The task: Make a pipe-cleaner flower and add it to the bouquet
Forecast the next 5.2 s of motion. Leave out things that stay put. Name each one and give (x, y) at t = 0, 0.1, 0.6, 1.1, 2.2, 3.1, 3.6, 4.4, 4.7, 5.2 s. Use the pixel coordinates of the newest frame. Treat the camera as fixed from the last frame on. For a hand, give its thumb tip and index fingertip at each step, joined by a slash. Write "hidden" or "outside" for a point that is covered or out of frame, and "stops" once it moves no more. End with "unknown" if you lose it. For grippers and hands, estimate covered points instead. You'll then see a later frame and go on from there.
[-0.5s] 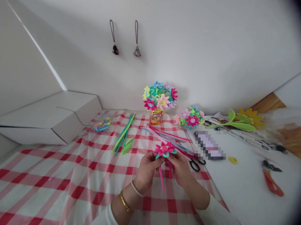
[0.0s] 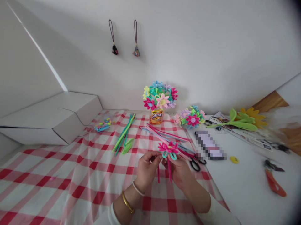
pink pipe-cleaner flower with yellow center and teal leaves: (168, 150) (168, 149) (165, 150) (165, 150) (161, 155) (159, 152) (156, 152) (163, 161) (164, 159) (165, 154)
left hand: (163, 156)/(161, 155) (163, 156)/(162, 155) (163, 158)/(163, 158) (161, 156)/(160, 156) (163, 161)/(161, 158) (160, 157)/(158, 154) (160, 156)/(160, 151) (162, 166)/(158, 160) (163, 163)/(163, 160) (164, 161)/(163, 158)
right hand: (168, 155)/(169, 155) (167, 155)/(169, 154) (165, 155)/(165, 153) (166, 155)/(167, 154) (165, 160)/(165, 157) (168, 159)/(167, 164) (174, 153)/(171, 161) (163, 171)/(173, 176) (163, 165)/(170, 174) (165, 160)/(167, 161)

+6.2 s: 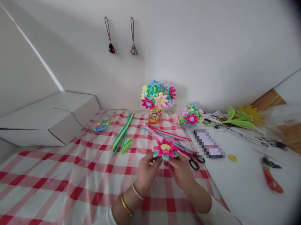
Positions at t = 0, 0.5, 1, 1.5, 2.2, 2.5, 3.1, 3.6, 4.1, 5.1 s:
pink pipe-cleaner flower with yellow center and teal leaves: (165, 150) (161, 155) (157, 149) (159, 153) (156, 151) (153, 149) (162, 159) (161, 156) (158, 153) (160, 154)
left hand: (163, 158)/(163, 157) (163, 160)/(162, 158) (159, 154)/(158, 156) (161, 160)/(161, 160) (158, 157)/(156, 157) (157, 154)/(156, 151) (163, 165)/(160, 161) (162, 161)/(160, 161) (163, 159)/(163, 159) (163, 160)/(162, 154)
right hand: (166, 156)/(167, 155) (162, 160)/(163, 158) (166, 156)/(165, 154) (165, 158)/(165, 159) (163, 166)/(158, 161) (167, 156)/(163, 153) (164, 169)/(169, 169) (164, 163)/(163, 166) (163, 158)/(161, 162) (165, 162)/(162, 160)

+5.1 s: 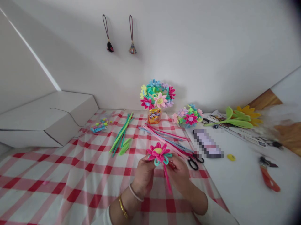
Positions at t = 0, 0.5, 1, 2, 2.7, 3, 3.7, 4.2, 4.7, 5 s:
pink pipe-cleaner flower with yellow center and teal leaves: (159, 154) (159, 155) (160, 155) (160, 153) (160, 156) (158, 155) (154, 154) (150, 150) (152, 150) (162, 154)
left hand: (163, 160)/(161, 155) (162, 160)/(162, 163) (161, 161)/(161, 158) (163, 160)/(162, 160) (163, 164)/(162, 164) (161, 162)/(160, 160) (159, 158)/(156, 162) (158, 156)/(159, 157) (154, 156)/(149, 162) (160, 162)/(154, 166)
right hand: (164, 163)/(161, 161) (164, 159)/(162, 162) (161, 162)/(161, 163) (162, 162)/(160, 161) (163, 169)/(160, 167) (164, 167)/(162, 166) (158, 165)/(158, 174) (158, 163)/(158, 170) (160, 161)/(157, 160) (162, 161)/(162, 158)

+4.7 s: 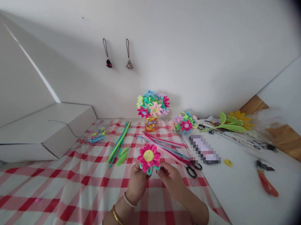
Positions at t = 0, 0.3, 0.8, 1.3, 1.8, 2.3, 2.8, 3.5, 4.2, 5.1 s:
pink pipe-cleaner flower with yellow center and teal leaves: (149, 158) (159, 163) (163, 173) (166, 178) (165, 166) (141, 149) (134, 147) (133, 144) (135, 145) (143, 145)
light blue pipe cleaner: (164, 148) (164, 148) (164, 148) (164, 148) (164, 148) (164, 148) (166, 149) (159, 151) (151, 153) (161, 154)
left hand: (151, 165)/(146, 172) (157, 171)/(151, 175) (166, 187)/(162, 182) (168, 190)/(159, 190) (164, 172)/(160, 182) (148, 157)/(147, 163) (140, 153)/(141, 155) (135, 151)/(135, 154) (138, 154)/(136, 157) (143, 154)/(142, 155)
right hand: (158, 170)/(154, 169) (159, 169)/(159, 167) (160, 173)/(162, 176) (162, 177)/(171, 180) (162, 172)/(164, 170) (170, 154)/(168, 153) (176, 148)/(174, 147) (173, 154)/(170, 152) stops

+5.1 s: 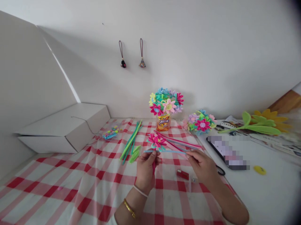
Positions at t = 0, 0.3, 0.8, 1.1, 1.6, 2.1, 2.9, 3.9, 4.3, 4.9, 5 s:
pink pipe-cleaner flower with yellow center and teal leaves: (157, 142) (152, 140) (154, 142) (164, 146) (156, 143) (158, 146) (168, 152) (171, 154) (174, 155) stops
light blue pipe cleaner: (177, 152) (179, 150) (183, 154) (186, 155) (187, 151) (197, 156) (194, 155) (196, 160) (198, 163) stops
left hand: (157, 151)/(156, 152) (154, 149)/(153, 151) (157, 151)/(156, 152) (163, 155)/(161, 156) (161, 153)/(159, 154) (160, 154)/(158, 156) (168, 160)/(166, 160) (171, 160)/(167, 163) (173, 162)/(172, 167) stops
right hand: (190, 155)/(185, 153) (192, 154)/(187, 152) (187, 156)/(183, 149) (189, 156)/(183, 153) (195, 153)/(187, 149) (193, 156)/(184, 154) (189, 156)/(183, 153) (185, 159)/(180, 158) (186, 158)/(180, 158) stops

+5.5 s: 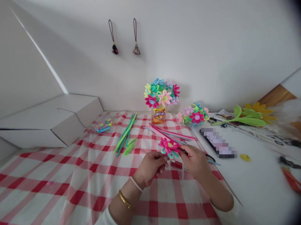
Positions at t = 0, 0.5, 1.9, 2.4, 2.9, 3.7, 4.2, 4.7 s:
pink pipe-cleaner flower with yellow center and teal leaves: (169, 148) (160, 140) (165, 141) (169, 148) (202, 195) (175, 154) (192, 180) (175, 146)
light blue pipe cleaner: (192, 157) (180, 162) (181, 164) (176, 167) (185, 166) (179, 170) (176, 167) (172, 163)
left hand: (170, 157)/(169, 160) (158, 148)/(160, 153) (160, 146)/(160, 153) (160, 151)/(162, 155) (185, 186)/(186, 196) (164, 159)/(166, 162) (177, 173)/(177, 180) (166, 153)/(165, 157)
right hand: (181, 149)/(177, 148) (171, 159)/(168, 160) (172, 160)/(167, 161) (170, 169)/(170, 174) (184, 157)/(184, 163) (175, 177)/(174, 182) (183, 157)/(184, 166) (173, 165)/(175, 173)

